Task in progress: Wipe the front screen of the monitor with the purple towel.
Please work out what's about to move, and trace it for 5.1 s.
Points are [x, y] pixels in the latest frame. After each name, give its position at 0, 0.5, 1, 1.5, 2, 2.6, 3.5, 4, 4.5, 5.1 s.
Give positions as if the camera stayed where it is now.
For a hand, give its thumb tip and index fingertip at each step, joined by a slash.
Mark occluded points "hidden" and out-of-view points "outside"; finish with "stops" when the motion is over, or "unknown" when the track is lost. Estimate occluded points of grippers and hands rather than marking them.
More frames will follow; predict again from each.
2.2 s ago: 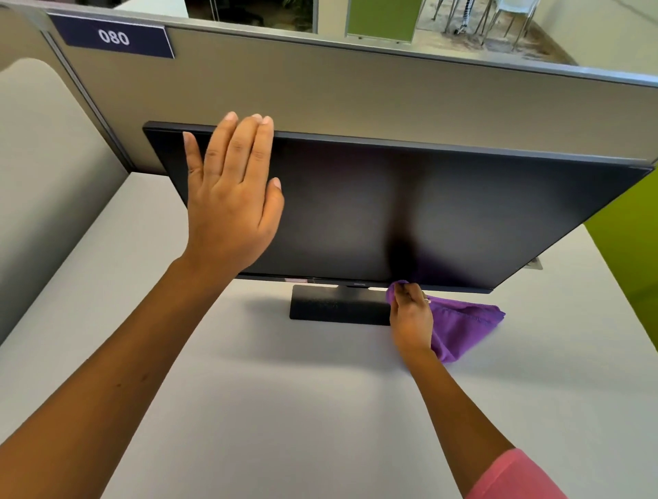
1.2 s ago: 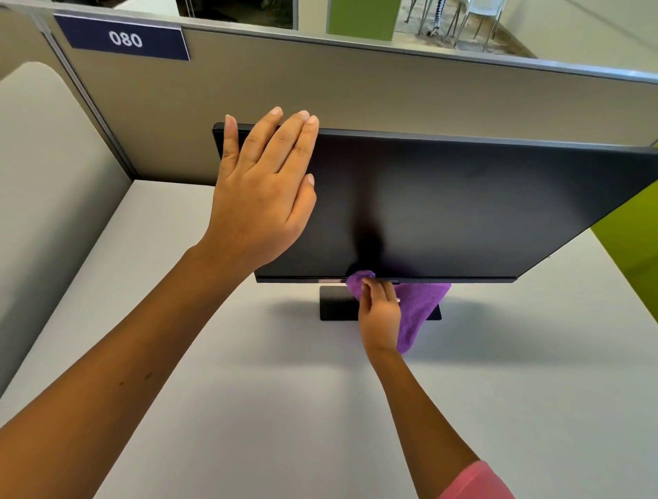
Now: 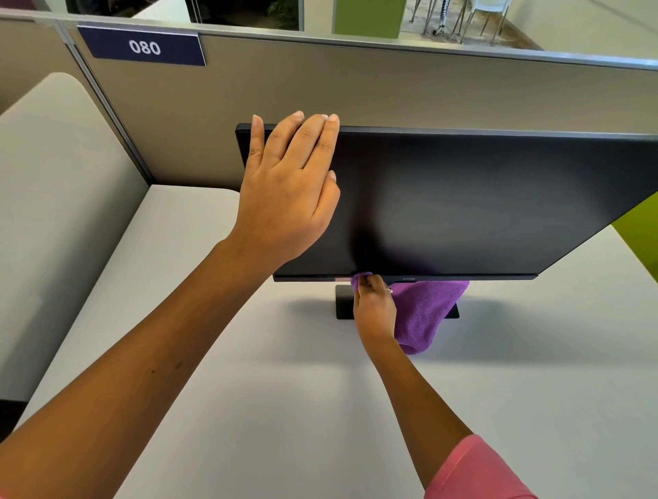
purple towel: [422, 311] [374, 310] [381, 310] [364, 316] [376, 310] [377, 310] [409, 316] [457, 317] [486, 316] [487, 318]
left hand: [327, 164]/[327, 118] [327, 169]/[329, 119] [325, 170]/[330, 118] [326, 169]/[330, 118] [325, 171]/[332, 119] [321, 171]/[327, 120] [371, 162]/[367, 118] [511, 171]/[509, 120] [542, 173]/[542, 122] [542, 174]/[545, 123]
right hand: [361, 291]/[357, 280] [296, 315]/[291, 294] [316, 320]/[307, 294] [377, 297]/[375, 281] [291, 307]/[282, 288] [312, 316]/[300, 294] [458, 292]/[453, 279] [523, 287]/[515, 282] [559, 284]/[546, 290] [518, 278]/[511, 282]

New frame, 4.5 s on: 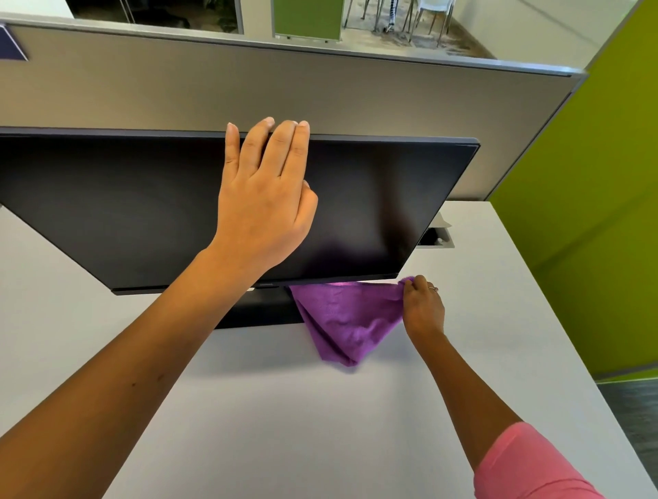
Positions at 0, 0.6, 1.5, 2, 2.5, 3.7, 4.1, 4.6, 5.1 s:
purple towel: [350, 317] [338, 320] [350, 319] [404, 296] [497, 255] [314, 290] [178, 364] outside outside
left hand: [296, 176]/[295, 123] [294, 178]/[296, 125] [294, 180]/[296, 129] [288, 186]/[295, 128] [291, 187]/[299, 125] [283, 270]/[280, 222] [159, 296]/[162, 299] outside outside
right hand: [412, 281]/[406, 287] [367, 278]/[364, 282] [406, 280]/[405, 282] [474, 229]/[495, 215] [476, 158]/[478, 141] [316, 228]/[314, 245] [147, 217]/[139, 222] outside outside

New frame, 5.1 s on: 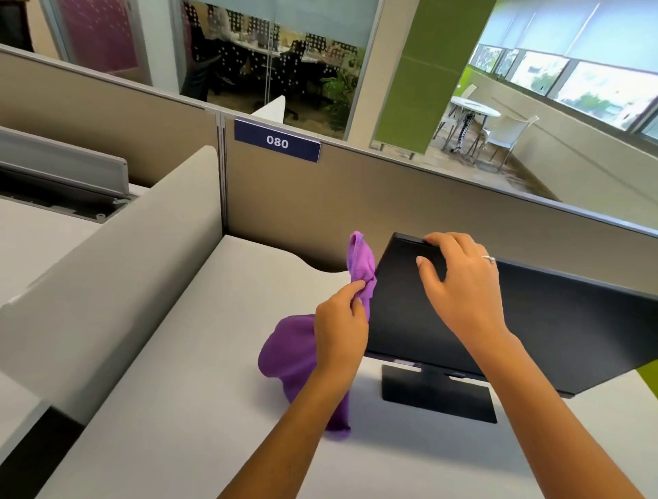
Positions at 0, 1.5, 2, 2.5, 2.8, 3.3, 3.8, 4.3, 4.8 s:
purple towel: [304, 352] [316, 369] [352, 390] [374, 384] [371, 396] [372, 430] [336, 400] [355, 402] [406, 412]
left hand: [358, 289]/[356, 272] [358, 326]/[353, 298] [340, 356]/[346, 352] [365, 360]/[359, 354] [364, 393]/[359, 384] [327, 407]/[316, 387] [320, 444]/[294, 435] [317, 445]/[294, 431] [366, 448]/[344, 432]
right hand: [426, 256]/[430, 240] [424, 289]/[434, 234] [423, 291]/[431, 236] [430, 288]/[431, 234] [438, 357]/[438, 327] [391, 393]/[394, 394] [352, 355]/[358, 356] [380, 360]/[391, 361] [449, 382]/[460, 382]

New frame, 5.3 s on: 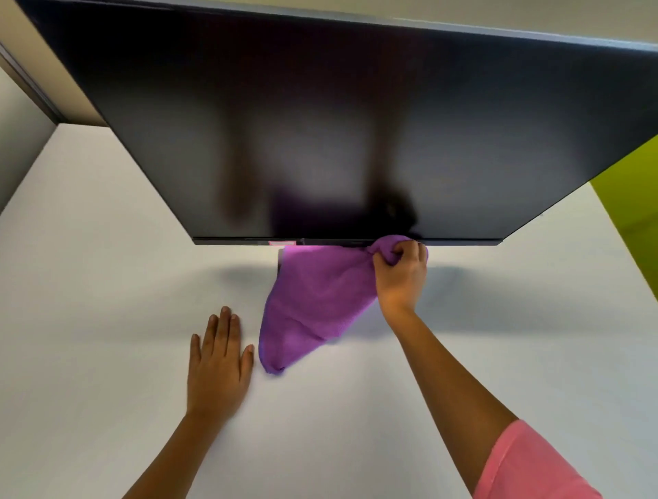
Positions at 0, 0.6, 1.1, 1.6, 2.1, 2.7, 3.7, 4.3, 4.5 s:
purple towel: [319, 296] [457, 294] [453, 315] [441, 283] [413, 295] [382, 300] [372, 325] [332, 308] [358, 326]
left hand: [249, 345]/[232, 326] [280, 334]/[261, 313] [279, 333]/[261, 310] [279, 333]/[261, 309] [275, 335]/[261, 307] [275, 335]/[260, 309] [227, 328]/[219, 307] [213, 325]/[206, 298] [213, 326]/[206, 299]
right hand: [380, 253]/[394, 252] [529, 252]/[537, 251] [442, 275]/[446, 266] [390, 273]/[400, 252] [367, 301]/[363, 275] [330, 289]/[334, 263] [331, 289]/[335, 272] [290, 293]/[278, 273] [326, 290]/[326, 270]

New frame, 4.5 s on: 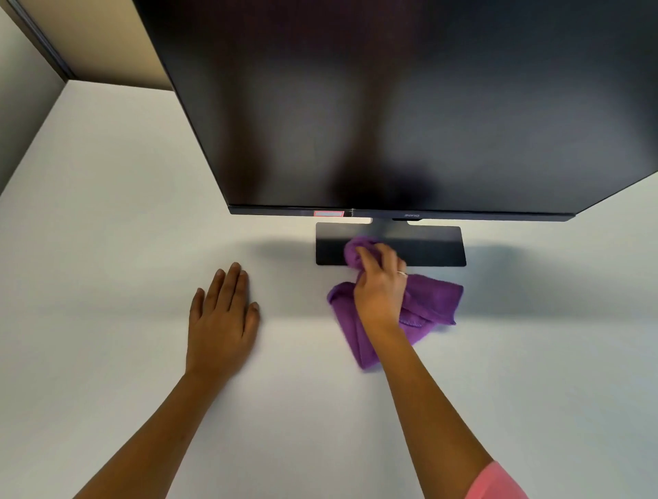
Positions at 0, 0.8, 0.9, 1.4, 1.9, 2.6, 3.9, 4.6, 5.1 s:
purple towel: [406, 309] [407, 284] [415, 287] [434, 299] [466, 334] [406, 324] [415, 340] [439, 406] outside
left hand: [249, 306]/[239, 276] [249, 306]/[238, 279] [249, 307]/[239, 279] [249, 307]/[239, 280] [250, 308]/[239, 278] [251, 308]/[240, 280] [249, 307]/[240, 281] [291, 338]/[287, 320] [366, 381]/[341, 382]
right hand: [370, 268]/[370, 246] [370, 225]/[369, 225] [374, 232]/[375, 224] [387, 241]/[395, 223] [404, 276]/[404, 251] [373, 239]/[383, 234] [375, 278]/[378, 250] [386, 404]/[382, 358] [553, 411]/[547, 368]

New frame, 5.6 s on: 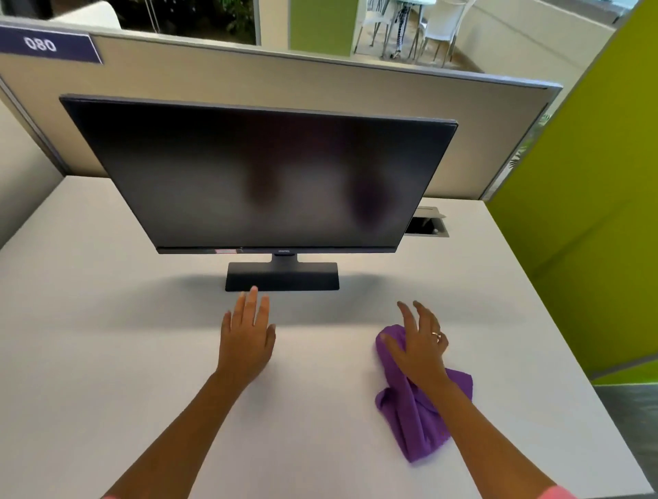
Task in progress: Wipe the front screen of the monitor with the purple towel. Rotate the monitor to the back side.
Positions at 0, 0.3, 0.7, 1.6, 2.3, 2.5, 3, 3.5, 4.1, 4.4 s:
black monitor: [269, 183] [269, 183] [275, 189] [289, 202] [300, 221] [303, 225] [301, 229] [299, 237] [298, 243] [291, 246]
left hand: [274, 319]/[265, 296] [290, 185]/[272, 139] [284, 147]/[262, 104] [286, 137]/[262, 104] [358, 162]/[314, 126] [376, 186]/[354, 143] [359, 172]/[358, 168] [345, 178]/[340, 187] [319, 191]/[314, 149] [291, 190]/[294, 146]
right hand: [386, 326]/[403, 298] [436, 157]/[447, 130] [449, 125]/[432, 118] [433, 171]/[421, 162] [407, 174]/[401, 177] [361, 121]/[329, 101] [306, 122]/[268, 137] [308, 134]/[269, 138] [315, 139]/[270, 135] [321, 138]/[270, 134]

